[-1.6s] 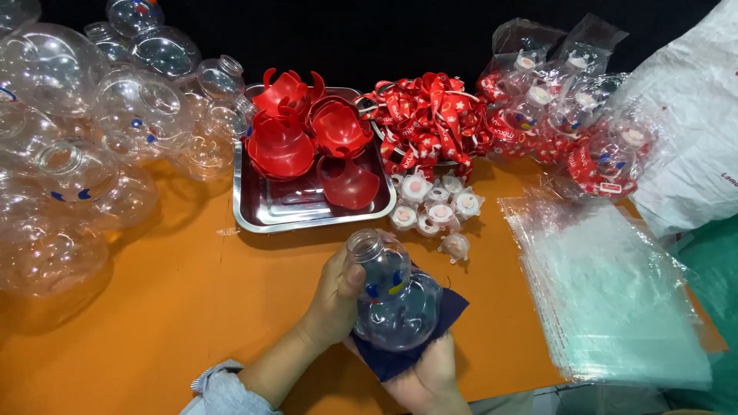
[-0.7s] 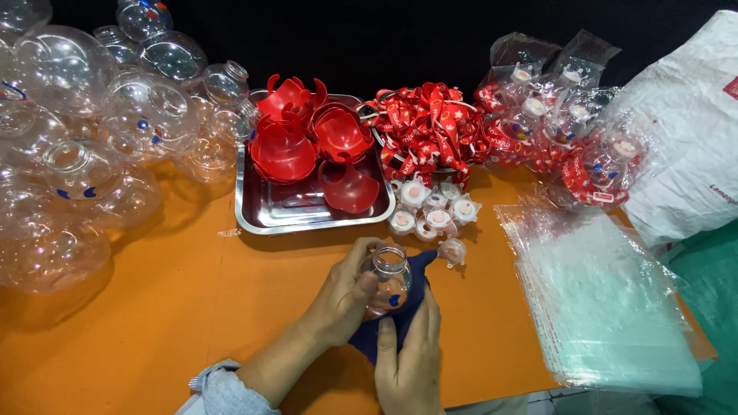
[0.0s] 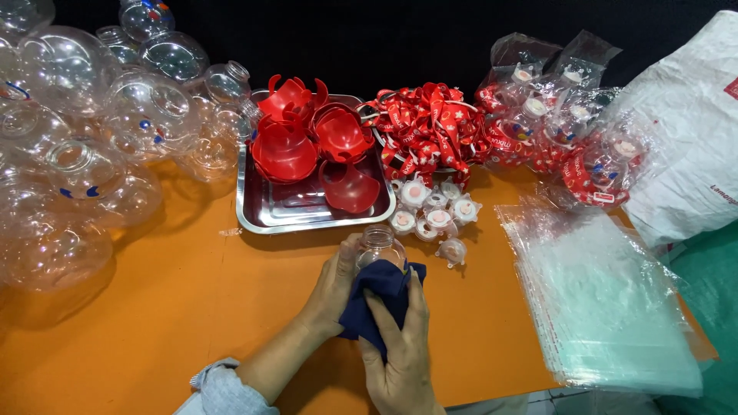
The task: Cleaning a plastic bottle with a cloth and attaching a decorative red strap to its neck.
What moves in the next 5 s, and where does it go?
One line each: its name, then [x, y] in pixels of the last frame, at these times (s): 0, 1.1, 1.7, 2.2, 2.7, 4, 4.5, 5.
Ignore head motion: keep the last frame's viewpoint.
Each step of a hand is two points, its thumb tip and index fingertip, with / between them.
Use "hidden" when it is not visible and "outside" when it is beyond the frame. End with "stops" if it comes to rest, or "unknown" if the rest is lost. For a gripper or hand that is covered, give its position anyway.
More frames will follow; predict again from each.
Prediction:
clear duck-shaped plastic bottle: [379, 267] [389, 274] [386, 295] [401, 327] [413, 302] [397, 286] [399, 302] [397, 325]
navy blue cloth: [382, 302] [393, 310] [415, 322] [449, 325] [410, 351] [416, 299] [425, 290] [411, 297]
left hand: [344, 241]/[386, 243] [372, 270]/[387, 249] [409, 322]/[402, 254] [396, 305]/[422, 283] [409, 302]/[416, 254] [386, 287]/[402, 234] [418, 371]/[405, 229] [420, 389]/[397, 238]
right hand: [362, 333]/[370, 293] [380, 330]/[374, 303] [431, 316]/[415, 300] [436, 312]/[401, 301] [437, 318]/[370, 325] [408, 323]/[434, 275] [424, 311]/[419, 269] [392, 293]/[395, 276]

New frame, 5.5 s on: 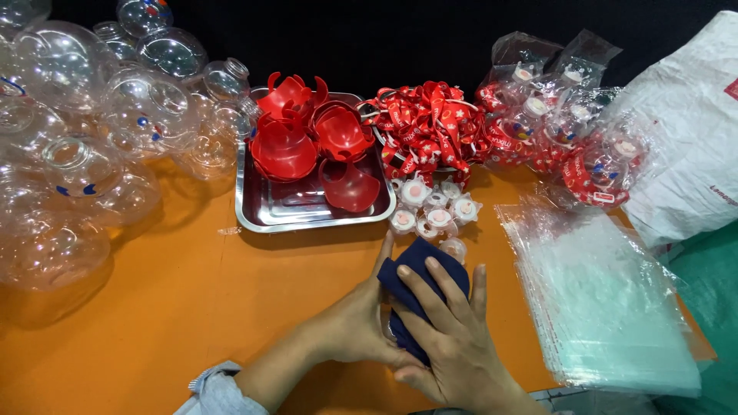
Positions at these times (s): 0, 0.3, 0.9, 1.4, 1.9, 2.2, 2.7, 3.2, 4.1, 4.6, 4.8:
clear duck-shaped plastic bottle: [394, 316] [411, 292] [408, 297] [385, 287] [325, 272] stops
navy blue cloth: [420, 288] [428, 306] [434, 338] [419, 331] [415, 326] [414, 326] [415, 320] [414, 319] [396, 317] [374, 317] [390, 316]
red plastic shell with ring: [349, 187] [349, 187] [349, 187] [349, 187] [349, 187] [349, 187] [355, 180] [367, 173] [370, 177] [336, 127] [384, 161]
left hand: [418, 364]/[387, 229] [417, 361]/[398, 236] [405, 353]/[414, 249] [367, 332]/[398, 249] [331, 245]/[352, 215] [338, 215]/[341, 192] [330, 203]/[339, 205] [341, 189]/[347, 183] [351, 188]/[353, 182] [315, 155]/[317, 145] [357, 190]/[359, 178]
right hand: [392, 376]/[392, 309] [416, 381]/[408, 311] [440, 335]/[437, 311] [427, 326]/[418, 310] [417, 327]/[409, 311] [415, 328]/[408, 315] [412, 326]/[407, 313] [413, 326]/[407, 313] [394, 317]/[393, 284] [365, 313]/[372, 276] [391, 310]/[392, 278]

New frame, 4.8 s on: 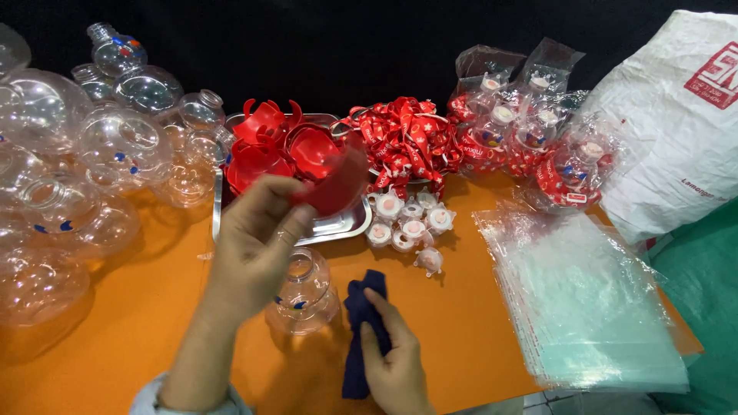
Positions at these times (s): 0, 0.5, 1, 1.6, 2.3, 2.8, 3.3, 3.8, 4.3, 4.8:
navy blue cloth: [364, 332] [424, 334] [400, 317] [399, 325] [402, 325] [403, 330] [422, 353] [395, 367] [379, 322] [366, 323]
red plastic shell with ring: [334, 184] [408, 296] [383, 316] [384, 327] [383, 345] [393, 352] [404, 359] [395, 326] [367, 334] [357, 337]
left hand: [310, 214]/[311, 202] [402, 305]/[404, 304] [381, 322]/[384, 312] [373, 330]/[378, 320] [377, 337]/[385, 324] [376, 343]/[386, 318] [373, 321]/[380, 314] [371, 332]/[387, 301] [344, 314]/[380, 298] [332, 319]/[365, 304]
right hand: [365, 326]/[366, 293] [447, 348]/[454, 304] [405, 320]/[398, 283] [406, 342]/[399, 299] [405, 354]/[392, 309] [391, 375]/[382, 328] [429, 311]/[428, 350] [415, 330]/[395, 312] [380, 319]/[385, 296] [370, 321]/[366, 301]

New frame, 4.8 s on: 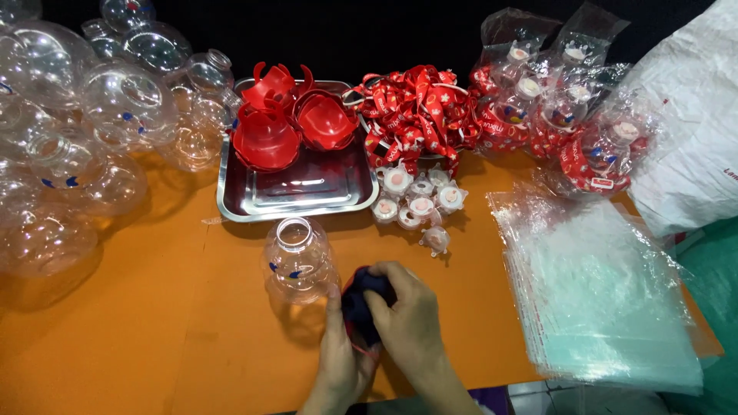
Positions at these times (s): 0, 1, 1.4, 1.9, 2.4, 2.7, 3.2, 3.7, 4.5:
navy blue cloth: [366, 302] [360, 346] [376, 311] [391, 354] [417, 325] [360, 336] [360, 344] [403, 303] [383, 299]
red plastic shell with ring: [354, 316] [373, 309] [361, 315] [372, 323] [372, 324] [378, 301] [370, 307] [366, 319] [364, 320]
left hand: [331, 295]/[367, 283] [334, 298]/[398, 306] [338, 301]/[375, 285] [338, 302]/[385, 295] [338, 303]/[387, 295] [332, 303]/[390, 297] [328, 296]/[388, 295] [333, 303]/[373, 291] [340, 303]/[382, 291]
right hand: [370, 300]/[367, 280] [360, 354]/[352, 347] [370, 298]/[371, 292] [383, 346]/[377, 345] [426, 316]/[420, 304] [357, 335]/[354, 323] [360, 376]/[365, 366] [389, 313]/[410, 296] [382, 306]/[396, 312]

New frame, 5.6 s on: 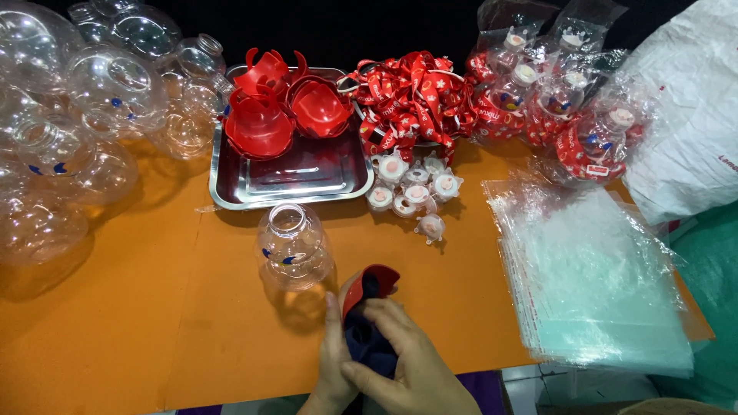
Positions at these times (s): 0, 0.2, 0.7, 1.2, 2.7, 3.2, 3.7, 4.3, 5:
navy blue cloth: [369, 340] [380, 343] [441, 296] [386, 279] [403, 270] [393, 287] [385, 264] [375, 320] [376, 315]
red plastic shell with ring: [367, 290] [374, 299] [394, 302] [362, 305] [392, 314] [377, 320] [393, 322] [392, 291] [398, 292]
left hand: [329, 298]/[371, 278] [346, 299]/[373, 274] [374, 306]/[380, 283] [365, 305]/[367, 283] [337, 347]/[388, 304] [333, 342]/[371, 310] [385, 340]/[398, 304] [357, 306]/[382, 293] [352, 301]/[378, 302]
right hand: [346, 362]/[351, 315] [360, 360]/[357, 332] [436, 299]/[435, 283] [369, 345]/[388, 288] [401, 320]/[405, 269] [375, 340]/[392, 287] [407, 301]/[390, 267] [360, 387]/[383, 317] [354, 390]/[374, 322]

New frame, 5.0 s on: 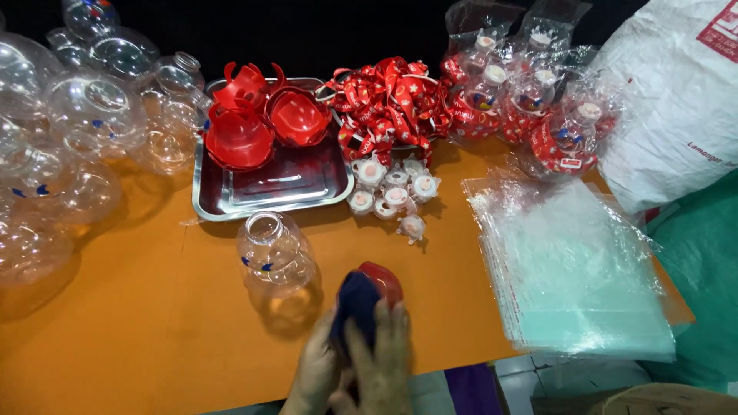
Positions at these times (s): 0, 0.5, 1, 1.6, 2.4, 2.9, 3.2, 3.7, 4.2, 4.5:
navy blue cloth: [355, 311] [380, 268] [353, 273] [338, 283] [340, 260] [399, 290] [410, 287] [400, 300] [392, 310] [420, 300]
red plastic shell with ring: [379, 288] [357, 297] [346, 304] [343, 316] [346, 309] [366, 303] [377, 310] [372, 307] [368, 307] [364, 291]
left hand: [335, 300]/[360, 299] [332, 294]/[365, 276] [331, 299]/[352, 275] [328, 296]/[352, 279] [330, 298]/[351, 278] [346, 293]/[367, 281] [351, 303]/[358, 271] [349, 286]/[356, 286] [335, 277]/[348, 285] [322, 274]/[343, 277]
right hand: [335, 386]/[354, 318] [362, 318]/[382, 272] [349, 317]/[351, 274] [338, 312]/[337, 277] [350, 294]/[344, 269] [387, 285]/[371, 289] [386, 283]/[386, 298] [407, 264]/[389, 309] [397, 281]/[381, 299] [442, 274]/[415, 276]

